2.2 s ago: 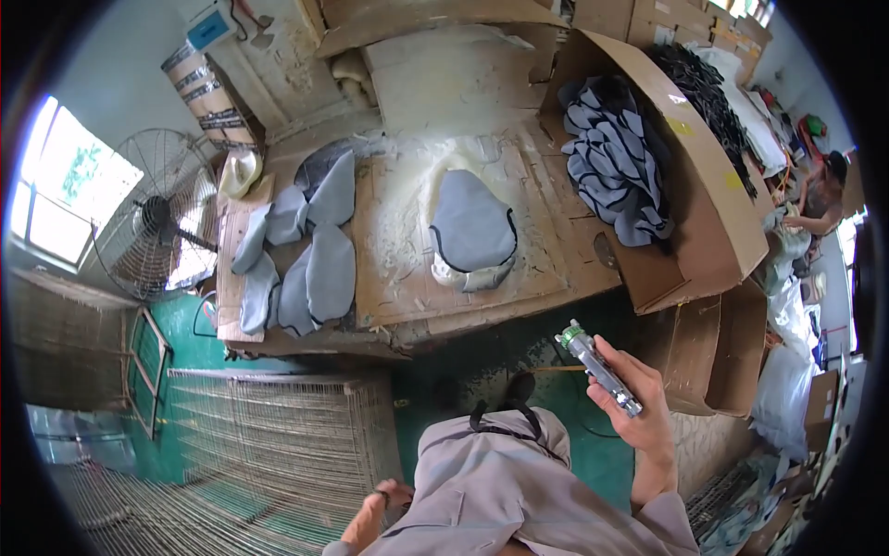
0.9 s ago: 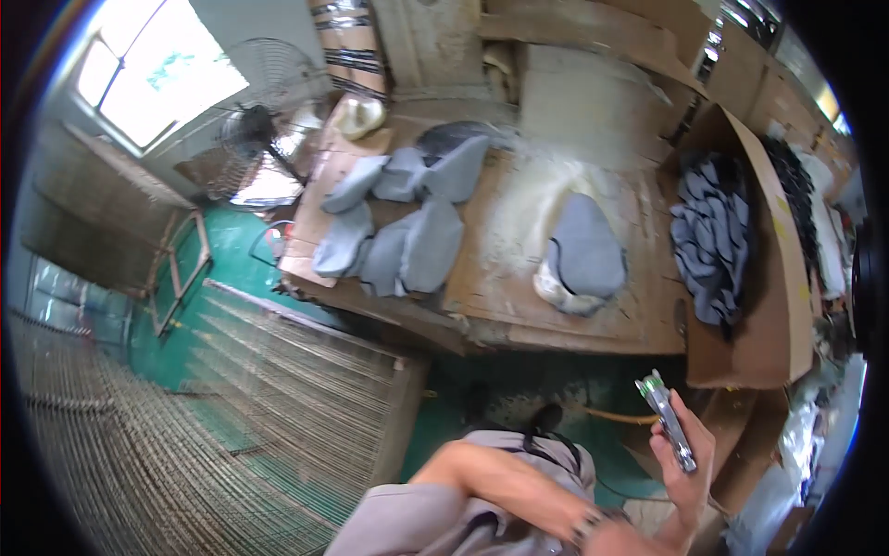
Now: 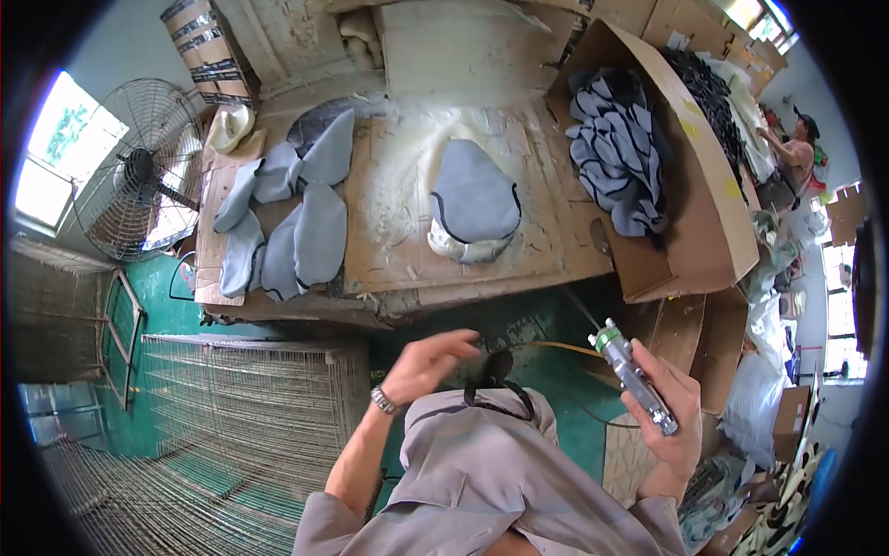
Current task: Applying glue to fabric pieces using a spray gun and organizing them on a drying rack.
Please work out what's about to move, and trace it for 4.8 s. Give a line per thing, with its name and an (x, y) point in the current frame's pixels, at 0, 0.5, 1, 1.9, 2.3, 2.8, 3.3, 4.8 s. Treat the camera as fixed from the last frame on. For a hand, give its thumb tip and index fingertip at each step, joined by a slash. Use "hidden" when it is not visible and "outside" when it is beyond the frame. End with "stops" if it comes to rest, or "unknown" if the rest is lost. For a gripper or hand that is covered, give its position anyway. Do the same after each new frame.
metal spray gun with green collar: (633, 378) (562, 389) (426, 465) (598, 446) (662, 414) (706, 363) (727, 304) (698, 323)
left hand: (449, 362)/(469, 338) (386, 425)/(389, 420) (378, 373)/(380, 366) (459, 204)/(461, 187) (451, 204)/(455, 188) (458, 210)/(447, 192) (454, 217)/(451, 197) (441, 224)/(437, 208)
right hand: (630, 392)/(642, 337) (586, 414)/(591, 350) (502, 484)/(496, 423) (593, 477)/(607, 409) (627, 456)/(640, 392) (670, 427)/(672, 365) (697, 350)/(698, 306) (688, 368)/(678, 328)

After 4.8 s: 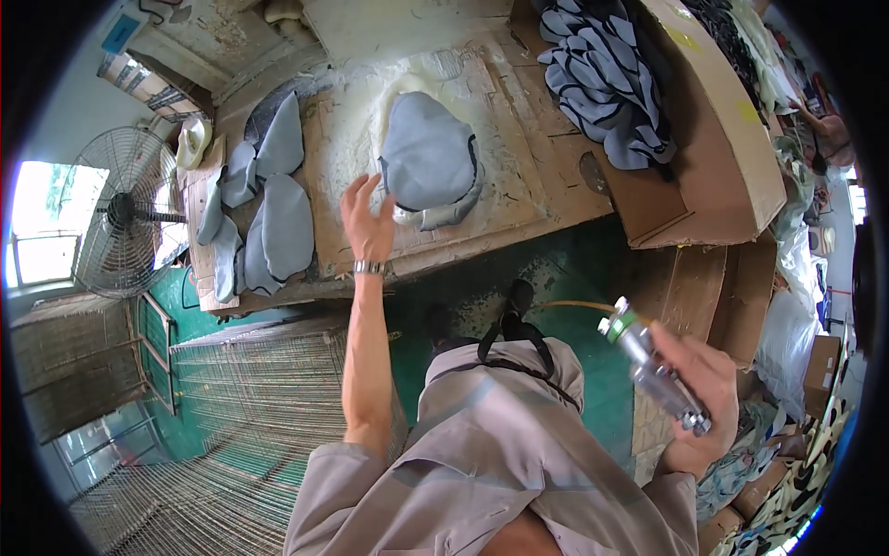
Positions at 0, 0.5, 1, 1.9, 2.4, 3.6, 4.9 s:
metal spray gun with green collar: (654, 368) (687, 365) (653, 307) (574, 179) (526, 137) (536, 139) (536, 139)
grey fabric piece with black trim: (428, 153) (430, 148) (424, 159) (312, 229) (356, 322) (443, 132) (397, 138)
left hand: (383, 198)/(374, 183) (394, 173)/(389, 164) (382, 183)/(376, 172) (270, 261)/(260, 246) (341, 356)/(326, 351) (345, 155)/(341, 126) (346, 149)/(337, 132)
right hand: (659, 395)/(654, 331) (689, 397)/(686, 323) (654, 334)/(653, 274) (563, 193)/(572, 164) (519, 163)/(533, 135) (740, 221)/(762, 209) (742, 228)/(758, 206)

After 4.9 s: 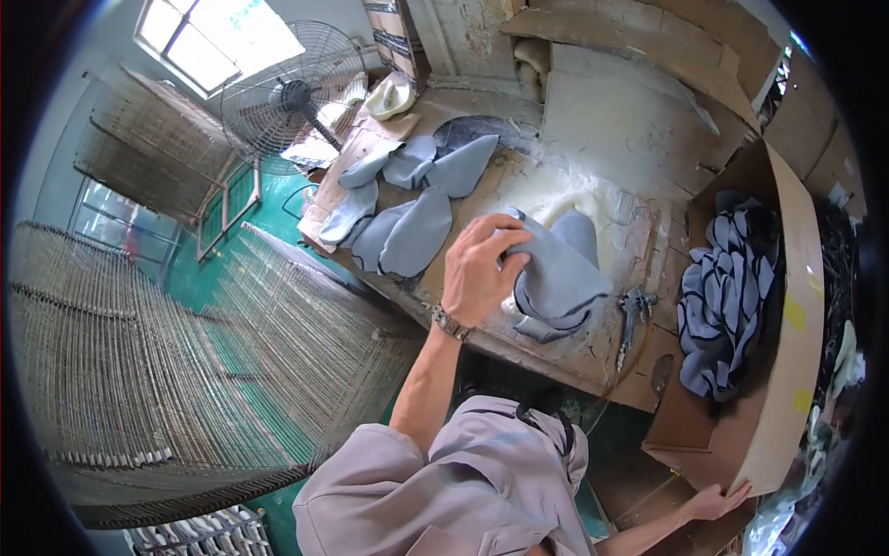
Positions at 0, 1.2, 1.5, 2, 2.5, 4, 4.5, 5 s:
grey fabric piece with black trim: (558, 275) (670, 314) (663, 319) (663, 327) (659, 347) (652, 364) stops
large cardboard box of fabric pieces with yellow tape: (750, 320) (750, 320) (750, 320) (750, 320) (750, 320) (763, 348) (763, 344) (777, 377)
left hand: (521, 256)/(526, 240) (640, 280)/(648, 265) (628, 289)/(636, 273) (614, 299)/(625, 283) (623, 307)/(635, 292) (774, 276)/(770, 288) (796, 284)/(798, 299) (812, 305)/(812, 312)
right hand: (729, 490)/(754, 481) (733, 494)/(758, 486) (749, 497)/(771, 481) (739, 501)/(764, 482) (735, 495)/(762, 481) (701, 463)/(713, 473) (688, 435)/(695, 442) (681, 437)/(685, 438)

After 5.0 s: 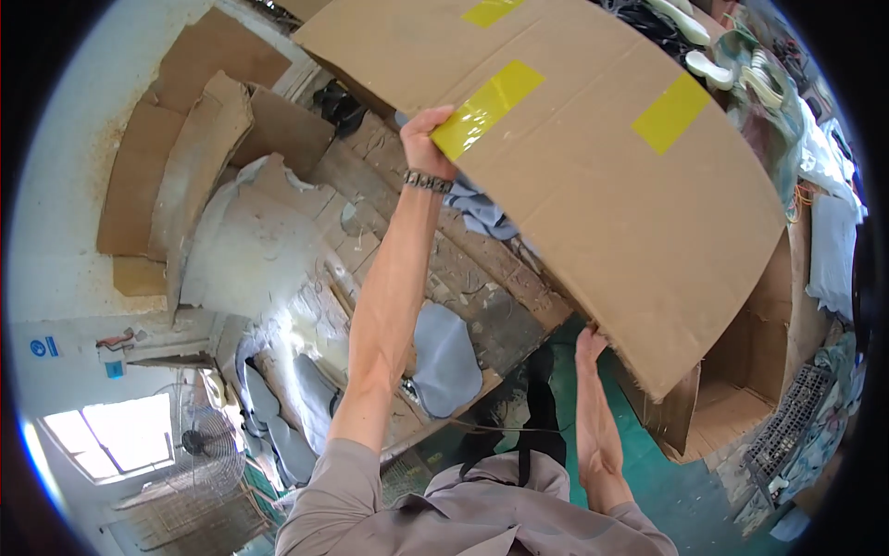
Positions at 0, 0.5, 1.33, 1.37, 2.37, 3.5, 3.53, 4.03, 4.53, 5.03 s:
metal spray gun with green collar: (408, 386) (408, 386) (408, 386) (408, 386) (408, 386) (399, 519) (403, 525) outside outside outside
grey fabric piece with black trim: (443, 360) (443, 360) (441, 352) (444, 353) (502, 326) stops
large cardboard box of fabric pieces with yellow tape: (569, 174) (580, 176) (545, 141) stops
left hand: (435, 107)/(447, 108) (473, 251)/(473, 228) (430, 374)/(426, 363) (426, 367)/(422, 355) (367, 429)/(350, 418) (367, 436)/(320, 416) (367, 437)/(320, 416) (389, 486)/(384, 478) (428, 500)/(432, 500) (407, 479)/(410, 474)
right hand: (593, 318)/(600, 310) (633, 292)/(637, 287) (584, 380)/(585, 371) (585, 380)/(587, 370) (434, 407)/(429, 387) (395, 540)/(382, 521) (397, 548)/(383, 525) outside outside outside

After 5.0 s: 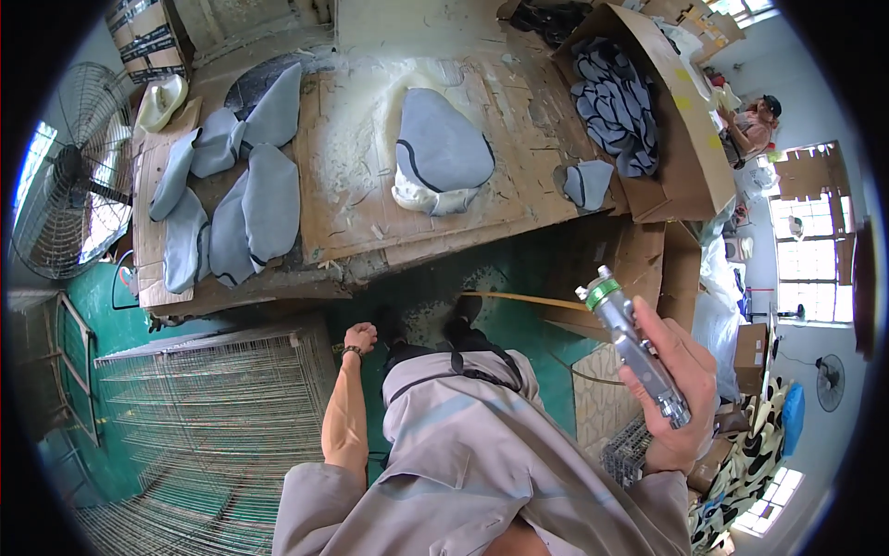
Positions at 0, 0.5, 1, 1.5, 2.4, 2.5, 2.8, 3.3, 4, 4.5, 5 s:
metal spray gun with green collar: (635, 349) (570, 430) (637, 401) (674, 347) (690, 322) (696, 309) (697, 286) (700, 270) (679, 294) (640, 349) (675, 348)
left hand: (373, 327)/(373, 325) (374, 356)/(373, 355) (369, 287)/(367, 281) (412, 158)/(407, 143) (413, 160)/(408, 145) (414, 160)/(408, 144) (408, 167)/(415, 148) (391, 164)/(390, 137) (370, 343)/(367, 338) (374, 290)/(372, 282) (416, 172)/(413, 153)
right hand: (625, 369)/(643, 299) (599, 432)/(604, 367) (634, 421)/(638, 366) (660, 379)/(660, 320) (674, 361)/(673, 304) (679, 355)/(675, 300) (680, 314)/(682, 270) (683, 304)/(687, 247) (664, 323)/(665, 275) (633, 368)/(649, 307) (661, 367)/(669, 317)

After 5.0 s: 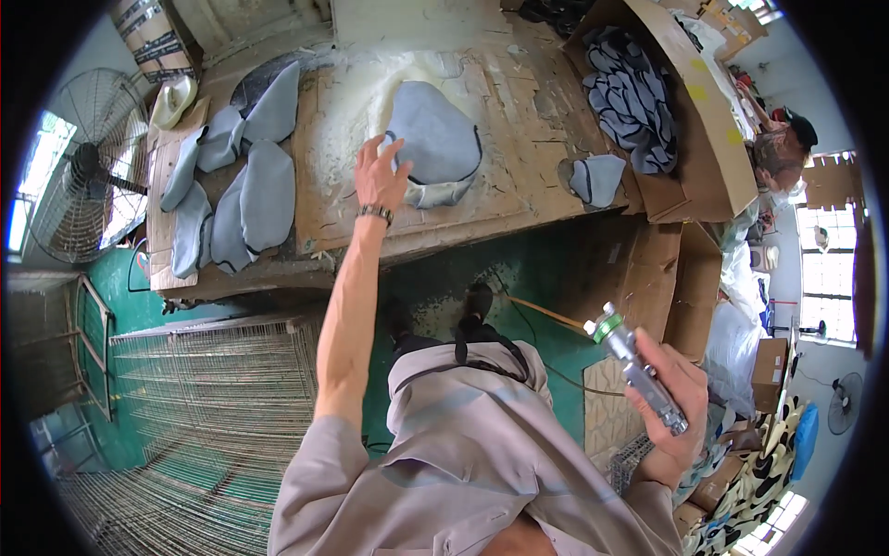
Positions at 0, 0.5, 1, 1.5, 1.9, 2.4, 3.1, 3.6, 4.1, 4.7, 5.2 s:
metal spray gun with green collar: (638, 370) (698, 336) (678, 344) (688, 319) (674, 312) (686, 296) (648, 305) (535, 324) (460, 422) (601, 403) (662, 356)
grey fabric piece with black trim: (435, 133) (432, 133) (429, 134) (440, 128) (566, 76) (561, 153) stops
left hand: (398, 164)/(395, 146) (396, 150)/(395, 138) (395, 148)/(392, 136) (402, 110)/(402, 103) (549, 62)/(554, 55) (548, 219)/(547, 197) (376, 357)/(376, 355) (367, 328)/(368, 325) (372, 338)/(372, 335) (390, 175)/(385, 158) (392, 153)/(393, 135)
right hand: (631, 388)/(646, 329) (691, 356)/(700, 311) (674, 362)/(675, 318) (697, 349)/(685, 293) (670, 337)/(680, 287) (681, 316)/(687, 274) (652, 319)/(645, 261) (553, 348)/(544, 248) (485, 438)/(456, 350) (603, 428)/(603, 358) (659, 382)/(669, 313)

